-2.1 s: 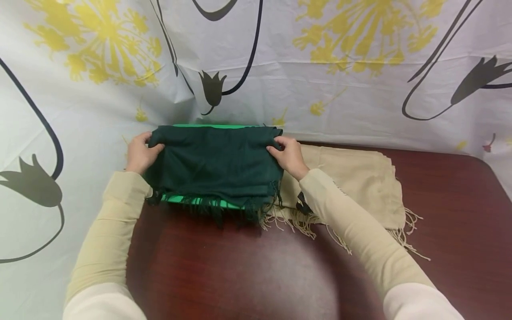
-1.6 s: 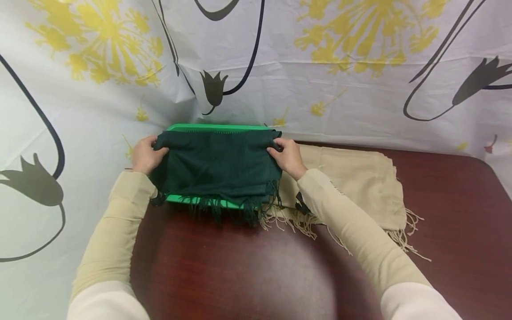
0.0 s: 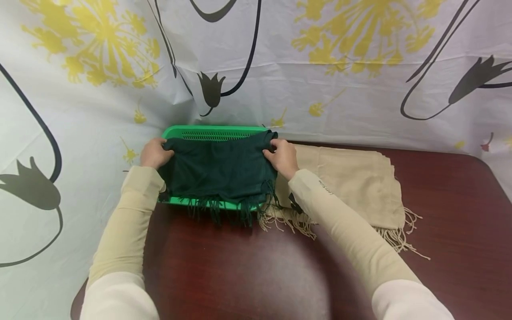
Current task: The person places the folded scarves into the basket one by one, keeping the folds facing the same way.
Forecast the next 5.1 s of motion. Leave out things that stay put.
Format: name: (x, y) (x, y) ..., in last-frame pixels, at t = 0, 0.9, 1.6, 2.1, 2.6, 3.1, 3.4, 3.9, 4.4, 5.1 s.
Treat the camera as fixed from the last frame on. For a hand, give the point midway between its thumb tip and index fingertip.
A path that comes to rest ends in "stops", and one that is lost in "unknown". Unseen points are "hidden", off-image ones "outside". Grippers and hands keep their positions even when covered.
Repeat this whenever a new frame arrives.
left hand: (174, 145) (180, 151) (172, 154) (171, 150) (178, 161) (189, 176) (197, 184) (223, 193) (251, 202) (287, 226)
right hand: (273, 151) (270, 154) (270, 156) (276, 163) (288, 175) (305, 188) (313, 198) (332, 206) (350, 204) (365, 204)

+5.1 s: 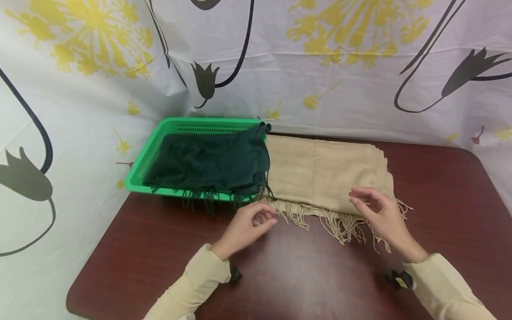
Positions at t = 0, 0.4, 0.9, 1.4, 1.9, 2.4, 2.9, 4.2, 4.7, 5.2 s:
beige fringed scarf: (326, 174) (326, 174) (326, 174) (326, 174) (326, 174) (326, 174) (326, 174) (327, 177) (327, 182) (326, 191)
left hand: (281, 218) (288, 216) (292, 206) (291, 199) (287, 189) (286, 187) (284, 188) (285, 200) (283, 203) (280, 212)
right hand: (357, 196) (367, 197) (373, 196) (377, 196) (385, 197) (388, 200) (387, 202) (385, 208) (389, 215) (394, 228)

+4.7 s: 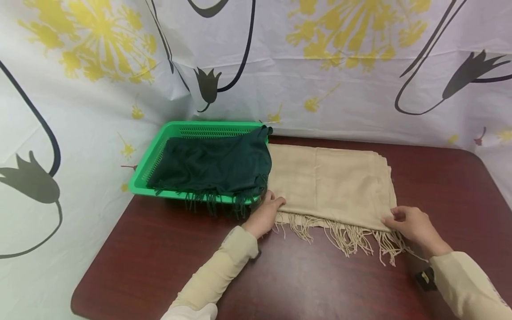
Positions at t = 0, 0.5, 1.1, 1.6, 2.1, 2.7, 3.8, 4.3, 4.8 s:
beige fringed scarf: (327, 184) (327, 193) (328, 205) (328, 206) (328, 206) (328, 211) (326, 231) (325, 238) (325, 243)
left hand: (284, 205) (282, 214) (281, 229) (265, 224) (262, 218) (264, 228) (257, 253) (255, 261) (252, 268)
right hand: (390, 216) (396, 229) (401, 247) (400, 247) (400, 248) (401, 252) (407, 277) (407, 290) (410, 297)

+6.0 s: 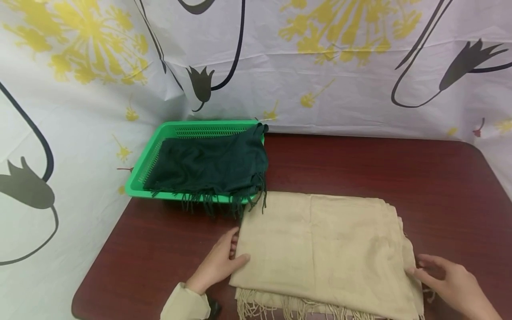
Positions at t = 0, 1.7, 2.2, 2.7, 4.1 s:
left hand: (248, 241) (260, 243) (258, 238) (256, 233) (253, 228)

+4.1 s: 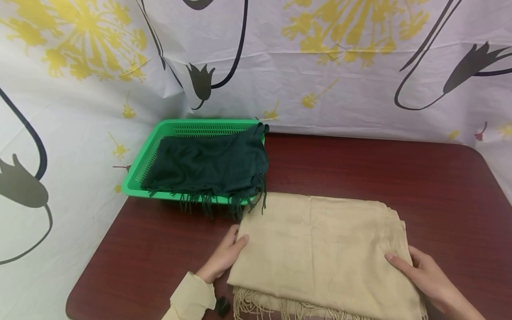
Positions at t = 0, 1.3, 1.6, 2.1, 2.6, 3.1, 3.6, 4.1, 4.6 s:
beige fringed scarf: (320, 249) (325, 257) (327, 260) (330, 260) (335, 259) (338, 258) (344, 256) (348, 252) (341, 245)
left hand: (252, 230) (257, 237) (257, 238) (257, 239) (258, 238) (257, 238) (258, 236) (256, 228) (245, 220)
right hand: (394, 251) (405, 258) (408, 257) (412, 256) (424, 257) (429, 254) (445, 253) (457, 249) (449, 241)

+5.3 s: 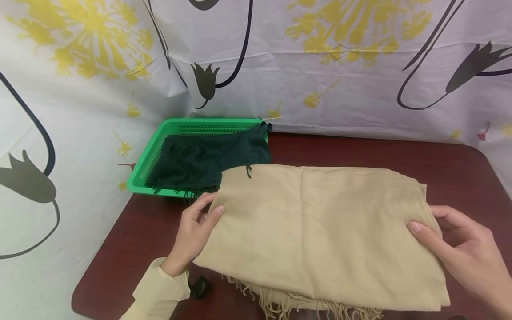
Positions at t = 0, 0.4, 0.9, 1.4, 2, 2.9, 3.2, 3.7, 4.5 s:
beige fringed scarf: (318, 230) (307, 223) (297, 217) (284, 210) (262, 199) (239, 187) (235, 183) (226, 177) (210, 166)
left hand: (229, 202) (218, 197) (208, 191) (195, 184) (177, 177) (162, 167) (159, 162) (153, 157) (139, 147)
right hand: (416, 222) (406, 216) (396, 211) (384, 205) (357, 192) (331, 180) (325, 176) (312, 169) (293, 153)

